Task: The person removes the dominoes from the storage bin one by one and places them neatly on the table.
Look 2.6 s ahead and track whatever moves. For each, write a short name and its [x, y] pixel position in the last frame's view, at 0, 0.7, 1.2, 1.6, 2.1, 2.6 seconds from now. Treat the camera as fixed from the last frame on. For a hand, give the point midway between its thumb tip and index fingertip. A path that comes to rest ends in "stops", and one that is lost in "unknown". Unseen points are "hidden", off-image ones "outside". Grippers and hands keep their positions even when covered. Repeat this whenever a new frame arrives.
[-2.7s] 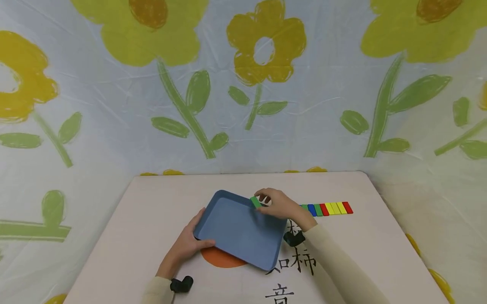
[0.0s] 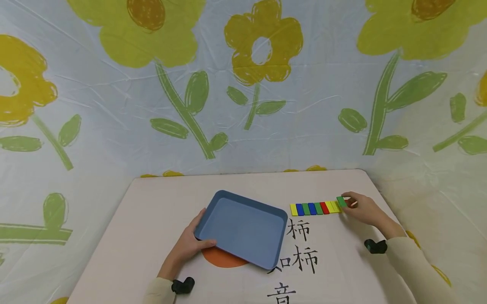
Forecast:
green domino: [341, 202] [354, 203] stops
right hand: [344, 205] [357, 206] stops

